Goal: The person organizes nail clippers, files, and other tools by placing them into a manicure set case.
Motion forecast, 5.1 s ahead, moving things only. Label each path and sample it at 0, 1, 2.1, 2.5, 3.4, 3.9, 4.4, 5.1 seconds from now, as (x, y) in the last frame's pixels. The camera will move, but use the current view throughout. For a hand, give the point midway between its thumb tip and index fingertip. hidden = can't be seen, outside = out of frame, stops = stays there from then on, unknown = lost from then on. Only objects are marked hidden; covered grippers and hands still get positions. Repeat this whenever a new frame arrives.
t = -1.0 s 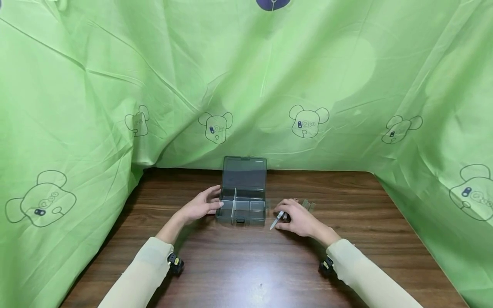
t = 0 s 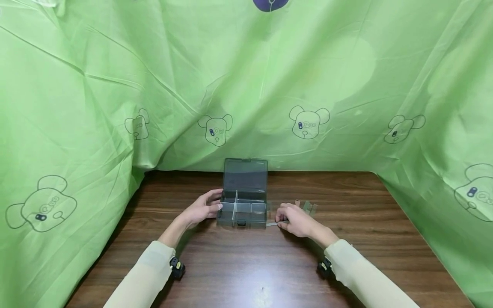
metal nail file with white handle: (277, 223) hidden hidden hidden hidden hidden hidden (254, 225)
right hand: (277, 225) (288, 218) (282, 208) (268, 208) (248, 215) (249, 216) (249, 217) (257, 212)

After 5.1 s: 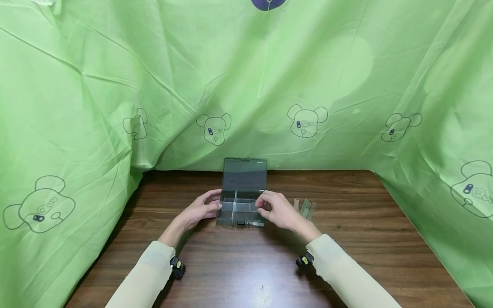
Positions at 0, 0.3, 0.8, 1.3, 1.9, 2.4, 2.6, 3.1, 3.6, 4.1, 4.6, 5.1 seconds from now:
clear glass nail file: (311, 212) hidden hidden hidden hidden hidden hidden hidden hidden hidden hidden (316, 221)
right hand: (256, 211) (272, 207) (293, 206) (302, 209) (303, 214) (304, 217) (304, 218) (305, 219) (304, 220) (303, 221) (306, 222) (317, 217)

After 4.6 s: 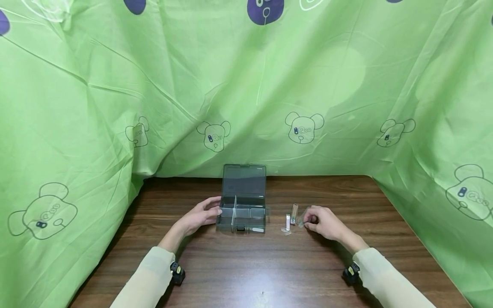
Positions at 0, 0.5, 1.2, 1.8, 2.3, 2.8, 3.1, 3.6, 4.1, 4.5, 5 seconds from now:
clear glass nail file: hidden (315, 225) (311, 227) (308, 229) (297, 219) (275, 213) (262, 211) (247, 214) (243, 216) (243, 217) (248, 225)
right hand: (305, 226) (316, 222) (318, 229) (318, 232) (304, 223) (282, 218) (268, 217) (254, 218) (251, 220) (250, 220) (261, 218)

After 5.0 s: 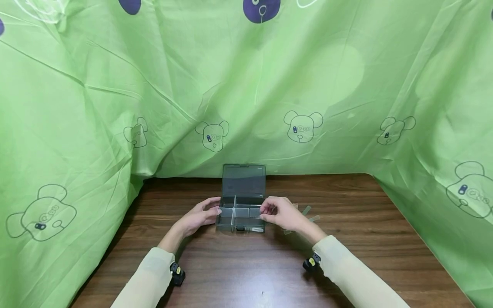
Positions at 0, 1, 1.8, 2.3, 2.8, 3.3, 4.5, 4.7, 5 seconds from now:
clear glass nail file: (312, 219) (306, 221) (306, 223) (305, 222) (299, 219) (282, 213) (241, 213) stops
right hand: (260, 217) (308, 219) (310, 224) (312, 225) (307, 223) (289, 217) (247, 217) stops

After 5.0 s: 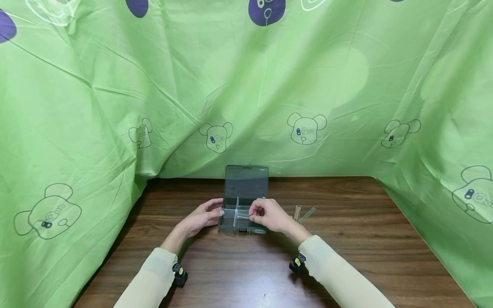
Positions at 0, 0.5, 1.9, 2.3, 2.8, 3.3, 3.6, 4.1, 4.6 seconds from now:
clear glass nail file: (308, 215) (308, 215) (308, 213) (307, 216) (303, 221) (303, 216) (295, 214) (267, 209) (250, 208)
right hand: (249, 219) (256, 215) (303, 215) (305, 218) (310, 222) (309, 220) (297, 217) (272, 213) (256, 213)

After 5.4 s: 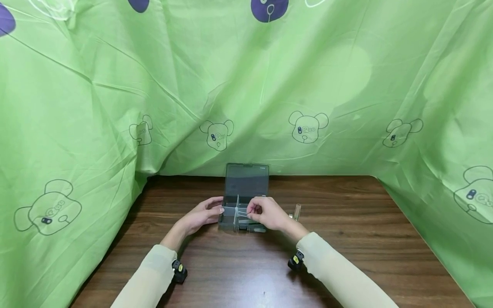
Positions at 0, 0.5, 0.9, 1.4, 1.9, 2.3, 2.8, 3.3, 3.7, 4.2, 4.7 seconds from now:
clear glass nail file: (243, 213) (251, 220) stops
large metal nail clipper: (297, 212) (297, 212) (297, 212) (297, 212) (303, 216) (305, 217) (294, 211) (273, 203) (257, 199) (252, 201) (251, 201)
right hand: (247, 217) (247, 215) (267, 208) (289, 212) (302, 219) (303, 222) (291, 212) (270, 204) (255, 200) (249, 202) (248, 203)

